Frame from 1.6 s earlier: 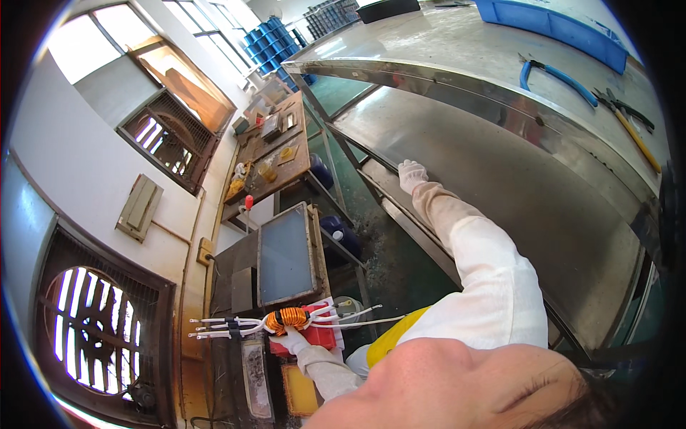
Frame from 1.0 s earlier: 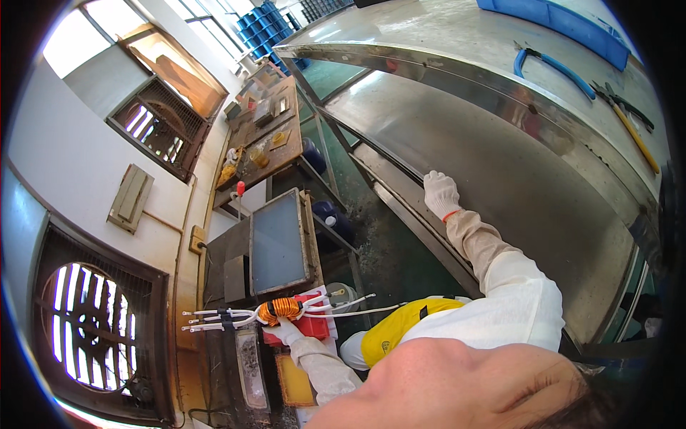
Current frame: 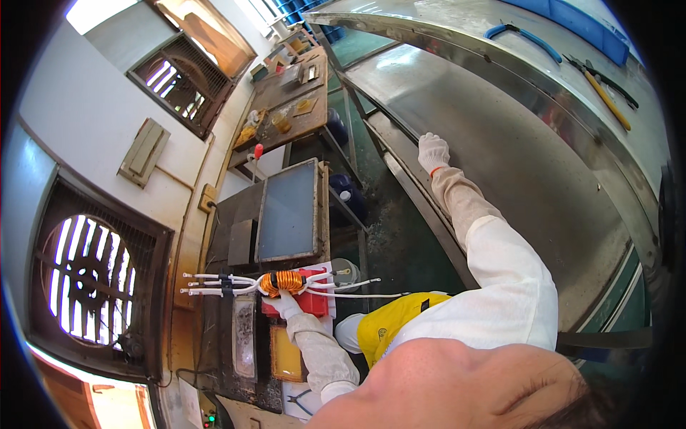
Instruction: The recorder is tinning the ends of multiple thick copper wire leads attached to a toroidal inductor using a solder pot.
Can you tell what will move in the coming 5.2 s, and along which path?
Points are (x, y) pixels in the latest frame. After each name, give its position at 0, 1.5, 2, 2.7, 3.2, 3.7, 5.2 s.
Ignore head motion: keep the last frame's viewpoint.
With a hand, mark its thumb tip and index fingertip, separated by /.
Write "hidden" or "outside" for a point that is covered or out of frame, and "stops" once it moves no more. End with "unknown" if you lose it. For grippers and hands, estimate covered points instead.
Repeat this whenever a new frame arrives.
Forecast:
toroidal copper inductor with white leads: (282, 283) (285, 278) (239, 211) (402, 105) (419, 108) (410, 102) (409, 95)
left hand: (280, 288)/(261, 297) (292, 282)/(273, 283) (291, 259)/(271, 246) (346, 376)/(343, 369) (352, 349)/(348, 338) (356, 348)/(354, 342) (369, 332)/(366, 323)
right hand: (425, 148)/(426, 144) (297, 289)/(287, 264) (257, 211)/(236, 197) (411, 101)/(399, 88) (426, 108)/(414, 92) (413, 103)/(404, 91) (455, 165)/(457, 162)

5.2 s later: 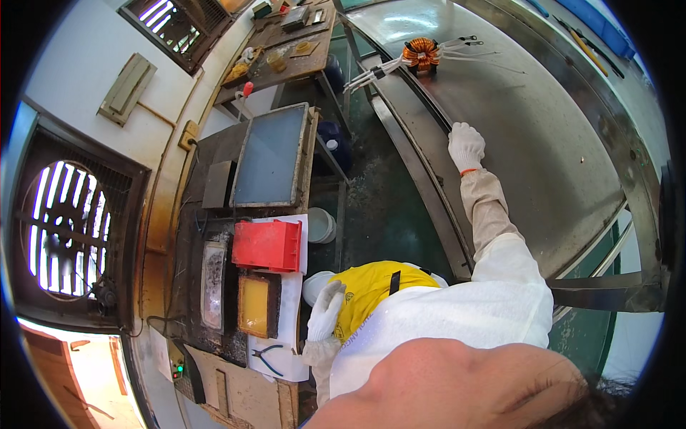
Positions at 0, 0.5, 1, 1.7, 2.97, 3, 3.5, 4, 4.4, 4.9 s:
left hand: (340, 294)/(339, 284) (337, 299)/(334, 288) (319, 339)/(311, 331) outside (377, 428)/outside outside outside outside outside outside
right hand: (456, 135)/(458, 133) (452, 131)/(457, 127) (320, 283)/(314, 280) (319, 300)/(319, 308) (319, 299)/(314, 293) (317, 303)/(311, 296) (312, 376)/(317, 387) (371, 408)/(383, 413) stops

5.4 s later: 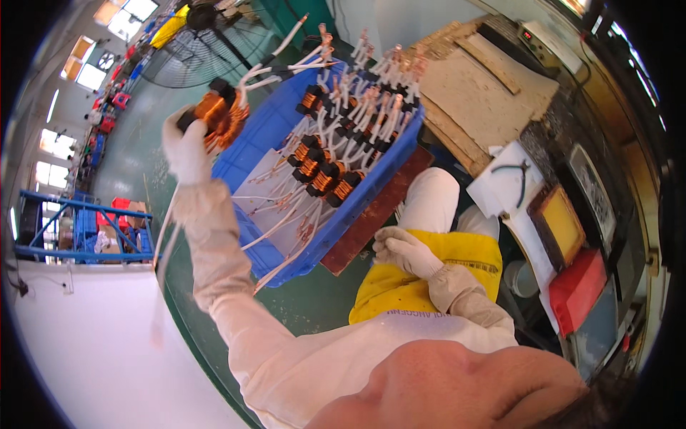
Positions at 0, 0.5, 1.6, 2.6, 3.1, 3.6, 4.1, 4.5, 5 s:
toroidal copper inductor with white leads: (218, 116) (383, 244) (431, 245) (435, 246) (433, 230) (436, 235) (440, 236) (438, 239) (440, 233)
left hand: (202, 123)/(195, 109) (351, 250)/(360, 226) (403, 274)/(419, 251) (403, 217)/(400, 214) (386, 215)/(387, 196) (380, 176)/(394, 186) (379, 172)/(396, 183) (355, 155)/(373, 169) (300, 165)/(319, 155)
right hand: (393, 241)/(379, 236) (452, 251)/(463, 224) (429, 265)/(435, 227) (432, 265)/(440, 226) (430, 248)/(440, 216) (430, 254)/(442, 220) (432, 252)/(446, 223) (430, 255)/(444, 225) (432, 248)/(447, 219)

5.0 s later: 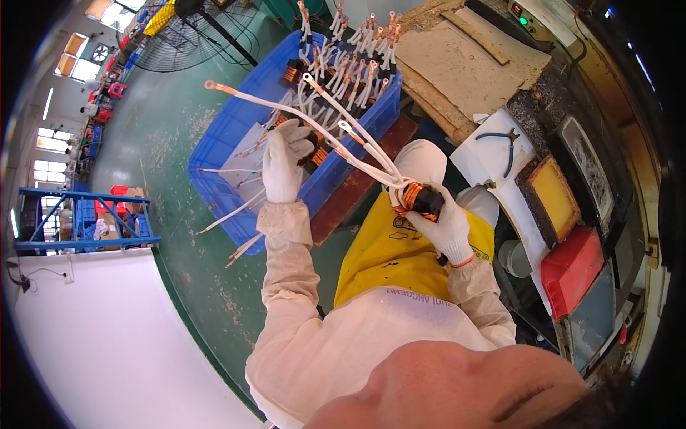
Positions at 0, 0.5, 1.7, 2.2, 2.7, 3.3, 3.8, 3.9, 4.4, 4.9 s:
left hand: (275, 132)/(296, 124) (253, 135)/(284, 138) (315, 109)/(332, 126) (324, 119)/(347, 132) (322, 187)/(350, 194) (356, 200)/(371, 210) (284, 169)/(303, 164) (252, 152)/(274, 143) (231, 119)/(257, 117) (349, 212)/(357, 229)

